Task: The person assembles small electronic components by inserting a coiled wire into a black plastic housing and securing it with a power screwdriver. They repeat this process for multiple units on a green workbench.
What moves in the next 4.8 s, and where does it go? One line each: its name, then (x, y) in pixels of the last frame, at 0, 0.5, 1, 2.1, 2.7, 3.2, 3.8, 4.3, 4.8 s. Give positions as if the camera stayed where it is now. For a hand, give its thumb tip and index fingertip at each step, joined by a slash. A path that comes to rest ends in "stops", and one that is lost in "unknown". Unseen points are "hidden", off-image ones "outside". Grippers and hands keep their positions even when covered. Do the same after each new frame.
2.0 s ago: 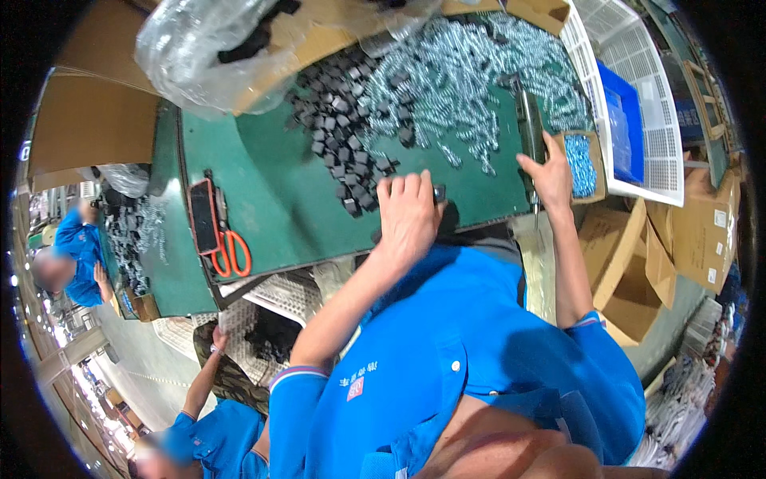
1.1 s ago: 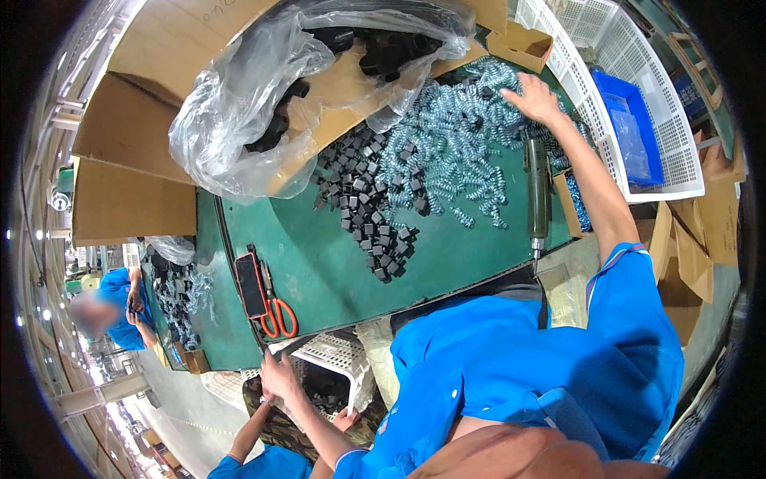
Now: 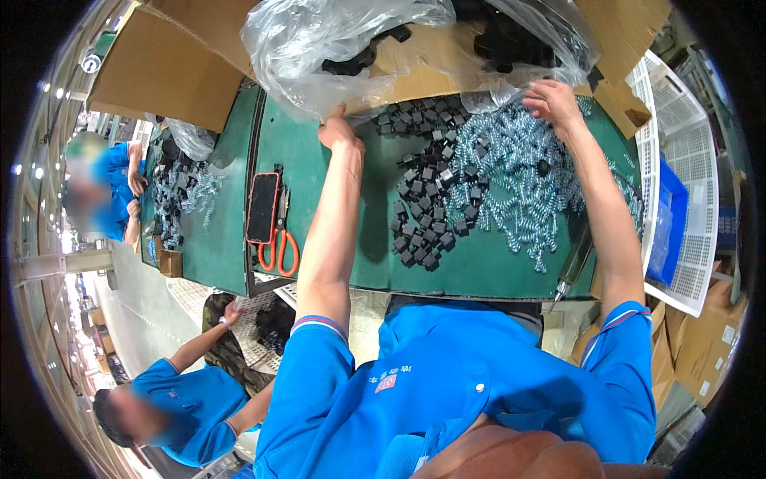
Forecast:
large plastic-lined cardboard box: (425, 46) (402, 22) (449, 7) (519, 3) (378, 57) (329, 114) stops
pile of black square caps: (429, 186) (429, 186) (432, 172) (433, 192) (432, 189) (433, 189) (411, 199) (406, 169) (416, 170)
left hand: (334, 105)/(335, 106) (308, 63)/(316, 61) (281, 21)/(290, 20) (261, 23)/(273, 15) (386, 91)/(386, 78) (461, 118)/(469, 101) (429, 285)/(412, 238) (441, 243)/(439, 200) (402, 91)/(402, 70)
right hand: (531, 83)/(531, 84) (482, 91)/(477, 91) (401, 92)/(398, 68) (466, 149)/(452, 134) (505, 85)/(510, 73) (478, 121)/(475, 98) (518, 264)/(517, 227) (474, 224)/(460, 206) (530, 175)/(537, 152)

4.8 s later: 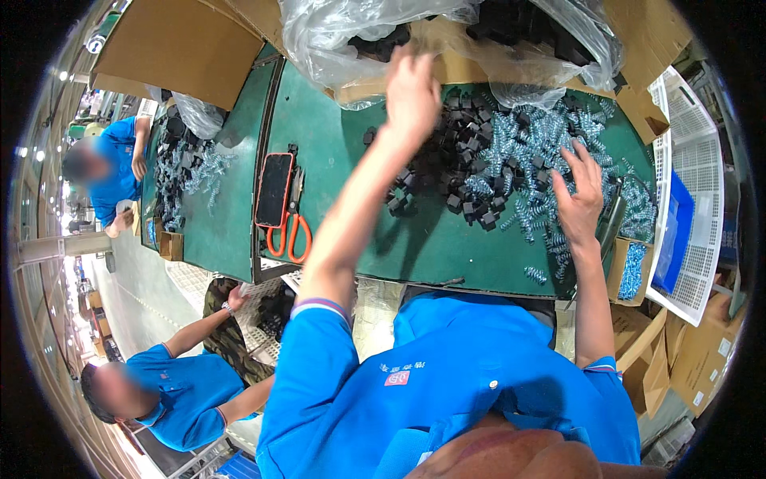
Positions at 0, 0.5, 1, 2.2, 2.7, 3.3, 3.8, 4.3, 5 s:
black oval plastic housing: hidden hidden (409, 204) (500, 264) (489, 262) stops
pile of silver-blue coil springs: (545, 162) (550, 201) stops
silver-blue coil spring: hidden (560, 274) hidden (521, 253) stops
black square cap: hidden hidden hidden hidden hidden hidden hidden (511, 206) (478, 276)
left hand: (428, 78)/(430, 56) (383, 45)/(363, 39) (389, 161)/(406, 135) (499, 275)/(505, 238) (482, 273)/(487, 242) (473, 247)/(478, 229) (540, 178)/(543, 163) (512, 210)/(509, 191) (481, 285)/(486, 261)
right hand: (556, 174)/(565, 150) (556, 284)/(563, 268) (520, 257)/(524, 242) (521, 258)/(526, 253) (620, 259)/(628, 256) (640, 274)/(640, 274) (570, 322)/(566, 319) (546, 310)/(552, 314) (549, 319)/(550, 314)

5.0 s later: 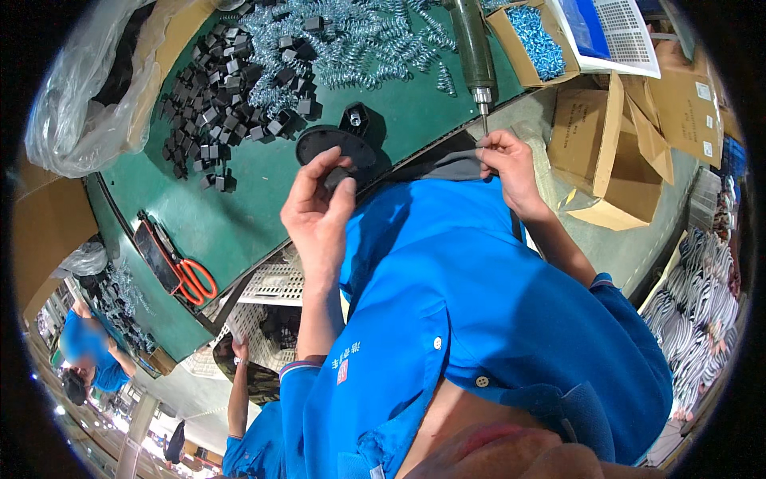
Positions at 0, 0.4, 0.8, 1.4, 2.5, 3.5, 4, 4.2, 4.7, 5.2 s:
black oval plastic housing: (337, 146) (337, 146) (337, 146) (337, 146) (337, 146) (356, 146) (352, 150) (354, 151) (361, 163) (369, 186)
black square cap: (336, 176) (379, 178) (385, 172) (365, 177) (419, 176) (401, 102) (367, 107) (366, 104) (355, 116) (343, 141)
left hand: (347, 182)/(332, 154) (393, 188)/(379, 155) (400, 178)/(381, 158) (385, 189)/(354, 161) (407, 201)/(405, 173) (358, 145)/(313, 126) (356, 150)/(315, 126) (356, 151)/(319, 130) (309, 135)/(330, 135) (335, 164)/(340, 155)
right hand: (480, 153)/(477, 147) (480, 143)/(476, 127) (484, 137)/(482, 120) (494, 119)/(487, 107) (422, 177)/(393, 165) (400, 118)/(400, 94) (363, 118)/(370, 95) (360, 116)/(369, 94) (355, 125)/(362, 106) (351, 144)/(345, 128)

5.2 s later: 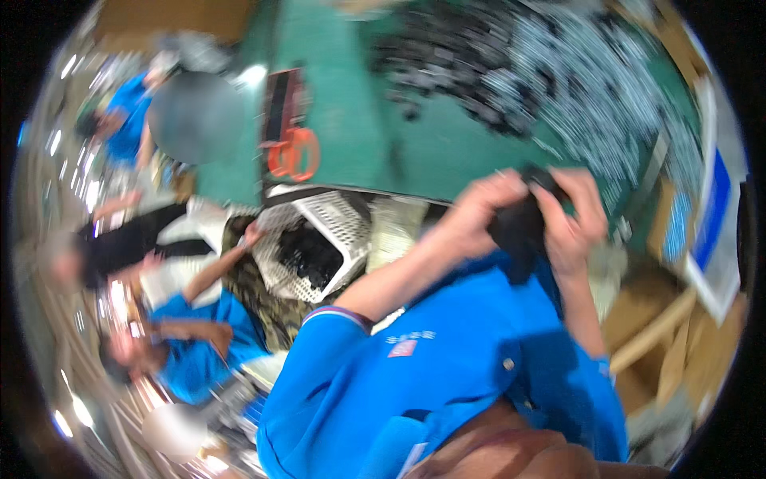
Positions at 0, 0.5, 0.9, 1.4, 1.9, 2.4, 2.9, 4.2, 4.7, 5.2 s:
dark green power screwdriver: (646, 180) (646, 180) (646, 180) (646, 180) (646, 180) (646, 180) (646, 180) (647, 185) (699, 222) (672, 201)
black oval plastic housing: (522, 223) (537, 215) (549, 210) (538, 210) (526, 204) (534, 205) (520, 203) (513, 183) stops
black square cap: (541, 180) (535, 169) (538, 166) (539, 176) (539, 185) (550, 187) (543, 181) (558, 191) stops
small blue screw: (607, 256) (607, 256) (607, 256) (607, 256) (607, 256) (607, 256) (607, 256) (603, 266) (601, 211) (579, 197)
left hand: (516, 187)/(522, 185) (529, 186)/(541, 173) (537, 185)/(537, 163) (543, 189)/(552, 164) (533, 199)/(540, 171) (544, 200)/(553, 173) (538, 198)/(544, 173) (545, 198)/(552, 179) (550, 197)/(551, 180) (551, 197)/(556, 179)
right hand: (543, 187)/(552, 174) (554, 181)/(555, 171) (560, 171)/(557, 166) (553, 194)/(551, 175) (555, 197)/(549, 184) (559, 199)/(554, 181) (549, 204)/(556, 192) (639, 181)/(659, 176) (717, 211)/(724, 171) (666, 177)/(682, 146)

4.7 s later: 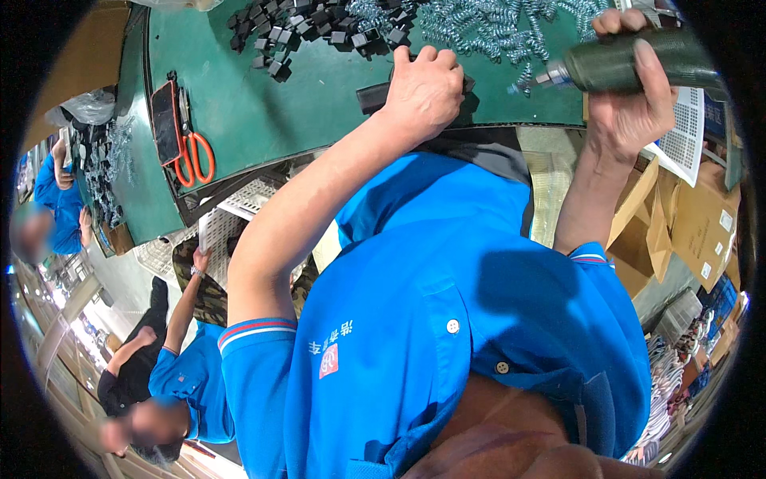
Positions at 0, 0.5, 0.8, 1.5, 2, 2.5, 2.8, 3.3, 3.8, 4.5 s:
dark green power screwdriver: (634, 62) (587, 41) (572, 37) (577, 56) (597, 44) (563, 52) stops
black oval plastic housing: (413, 93) (411, 94) (410, 94) (412, 94) (413, 94) (408, 94) (350, 118) hidden hidden hidden
black square cap: (468, 84) (466, 83) (467, 84) (463, 84) (461, 85) (454, 79) (371, 98) hidden hidden hidden
small blue screw: (512, 89) (474, 78) (467, 81) hidden hidden hidden hidden hidden hidden hidden
small blue screw: hidden hidden hidden hidden hidden hidden hidden hidden (625, 104) (532, 156)
left hand: (455, 97)/(450, 80) (456, 96)/(454, 77) (458, 98)/(454, 79) (456, 98)/(453, 84) (452, 99)/(455, 73) (452, 94)/(452, 61) (380, 118)/(355, 79) (204, 223)/(178, 223) (383, 51)/(370, 24) (429, 86)/(435, 55)
right hand: (654, 46)/(645, 6) (567, 17)/outside (551, 18)/outside (469, 68)/(474, 37) (581, 45)/(595, 40) (612, 68)/(621, 60) (614, 87)/(618, 89) (613, 95)/(615, 91) (628, 96)/(627, 97) (536, 162)/(541, 152)

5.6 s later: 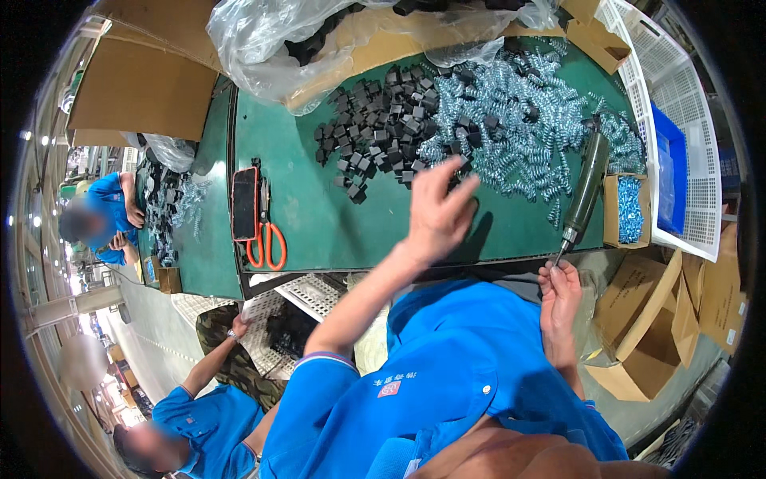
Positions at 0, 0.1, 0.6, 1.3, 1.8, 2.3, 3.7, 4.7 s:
black oval plastic housing: hidden hidden outside (502, 255) (478, 228) (480, 219) stops
silver-blue coil spring: hidden hidden hidden hidden (514, 172) (554, 166) (491, 184) hidden
black square cap: hidden hidden hidden hidden hidden hidden (513, 206) (501, 186)
left hand: (465, 190)/(472, 165) (433, 83)/(428, 57) (411, 15)/(393, 10) (472, 272)/(495, 284) (474, 266)/(451, 261) (445, 190)/(443, 169) (485, 243)/(498, 236) (481, 219)/(463, 192)
right hand: (555, 270)/(559, 262) (557, 270)/(560, 262) (570, 275)/(568, 269) (513, 260)/(528, 224) (515, 169)/(514, 159) (542, 172)/(546, 166) (513, 216)/(518, 191) (501, 194)/(508, 177)

